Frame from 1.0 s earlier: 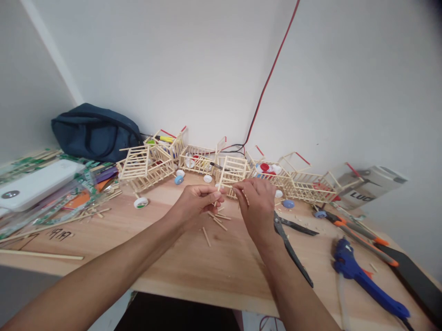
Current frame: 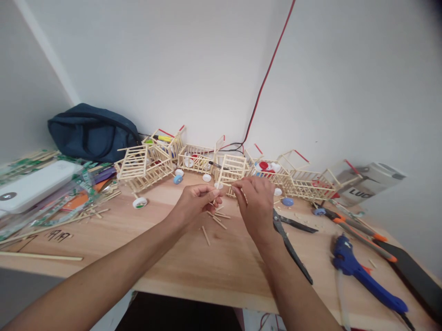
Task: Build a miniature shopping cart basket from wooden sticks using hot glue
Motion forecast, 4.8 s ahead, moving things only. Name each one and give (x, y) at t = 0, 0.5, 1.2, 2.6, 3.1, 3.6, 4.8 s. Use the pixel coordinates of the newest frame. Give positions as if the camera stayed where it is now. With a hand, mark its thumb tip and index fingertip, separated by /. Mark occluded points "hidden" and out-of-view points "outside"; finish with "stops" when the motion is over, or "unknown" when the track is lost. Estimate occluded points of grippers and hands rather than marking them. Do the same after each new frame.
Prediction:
left hand: (223, 192)/(223, 197) (223, 191)/(220, 201) stops

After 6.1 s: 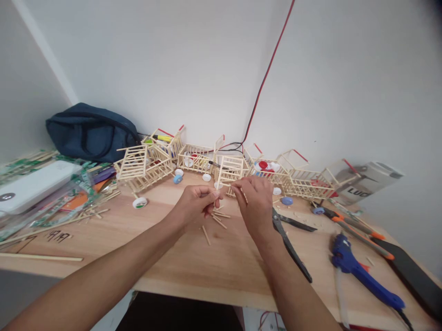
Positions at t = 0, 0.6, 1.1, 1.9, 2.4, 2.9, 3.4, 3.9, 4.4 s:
left hand: (223, 193)/(219, 204) (223, 190)/(220, 200) (221, 187)/(217, 199) (224, 190)/(220, 201) (224, 190)/(222, 200) (225, 191)/(219, 203) (225, 191)/(222, 202) (216, 185)/(218, 186) (212, 183)/(203, 191)
right hand: (234, 186)/(234, 189) (234, 185)/(233, 185) (251, 178)/(249, 176) (233, 183)/(234, 189) (233, 184)/(234, 190) (233, 184)/(233, 192) (233, 184)/(234, 191) (240, 181)/(241, 186) (242, 180)/(243, 185)

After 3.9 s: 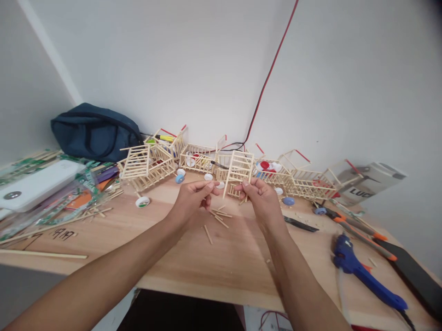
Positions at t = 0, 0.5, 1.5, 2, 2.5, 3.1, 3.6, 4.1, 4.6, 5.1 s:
ladder-shaped wooden stick panel: (239, 170) (241, 169) (246, 168) (247, 166) (247, 166) (247, 166) (246, 167) (247, 167) (247, 167) (242, 168)
left hand: (218, 185)/(220, 186) (215, 182)/(205, 191) (217, 185)/(207, 191) (213, 184)/(206, 185) (208, 172)/(194, 187) (202, 177)/(202, 182) (200, 171)/(195, 179) (209, 176)/(200, 186) (198, 189)/(207, 181) (213, 183)/(213, 179)

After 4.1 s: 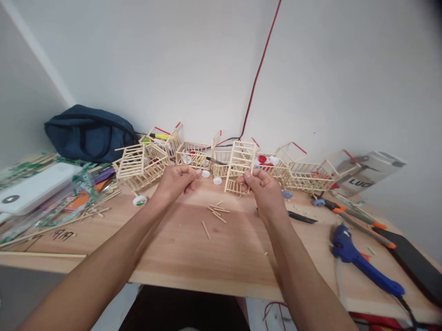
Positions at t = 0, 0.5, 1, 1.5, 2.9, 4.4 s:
ladder-shaped wooden stick panel: (242, 161) (241, 161) (237, 163) (226, 167) (222, 169) (217, 176)
left hand: (204, 172)/(196, 182) (194, 186)/(203, 178) (208, 179)/(209, 175) (223, 191)/(219, 192) (223, 193)/(220, 191) (204, 172)/(202, 179)
right hand: (244, 172)/(245, 178) (244, 172)/(245, 178) (240, 174)/(242, 180) (230, 179)/(233, 185) (227, 182)/(228, 187) (222, 190)/(222, 196)

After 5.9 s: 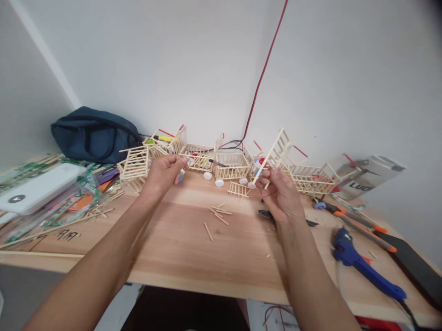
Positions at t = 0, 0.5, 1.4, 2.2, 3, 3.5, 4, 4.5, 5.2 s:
ladder-shaped wooden stick panel: (274, 154) (246, 161) (231, 170) (225, 173) (224, 171) (225, 174) (220, 175) stops
left hand: (187, 160)/(186, 168) (196, 173)/(194, 176) (211, 181)/(200, 194) (220, 192)/(212, 202) (221, 191)/(214, 200) (222, 189)/(218, 186) (223, 188)/(221, 188) (226, 190)/(222, 190) (227, 195)/(227, 189)
right hand: (270, 169)/(270, 171) (249, 173)/(249, 178) (235, 181)/(237, 187) (229, 185)/(231, 190) (230, 184)/(230, 189) (230, 183)/(230, 189) (226, 185)/(226, 191) stops

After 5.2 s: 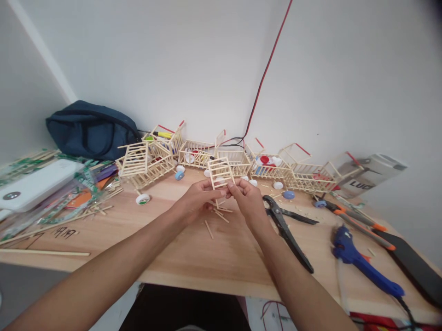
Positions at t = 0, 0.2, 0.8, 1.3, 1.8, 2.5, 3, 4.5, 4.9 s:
ladder-shaped wooden stick panel: (221, 174) (223, 173) (225, 173) (223, 169) (223, 169) (221, 167) (220, 166) (224, 166) (225, 166)
blue hot glue gun: (349, 249) (349, 249) (349, 249) (349, 249) (349, 249) (349, 249) (349, 249) (359, 249) hidden
left hand: (229, 193)/(228, 186) (227, 192)/(224, 194) (228, 196)/(225, 197) (227, 192)/(221, 196) stops
right hand: (228, 182)/(227, 189) (229, 181)/(229, 188) (231, 180)/(231, 188) (228, 182)/(228, 185) (230, 181)/(227, 185) (240, 175)/(234, 174) (280, 165)/(275, 166) (361, 271)/(363, 260) unknown

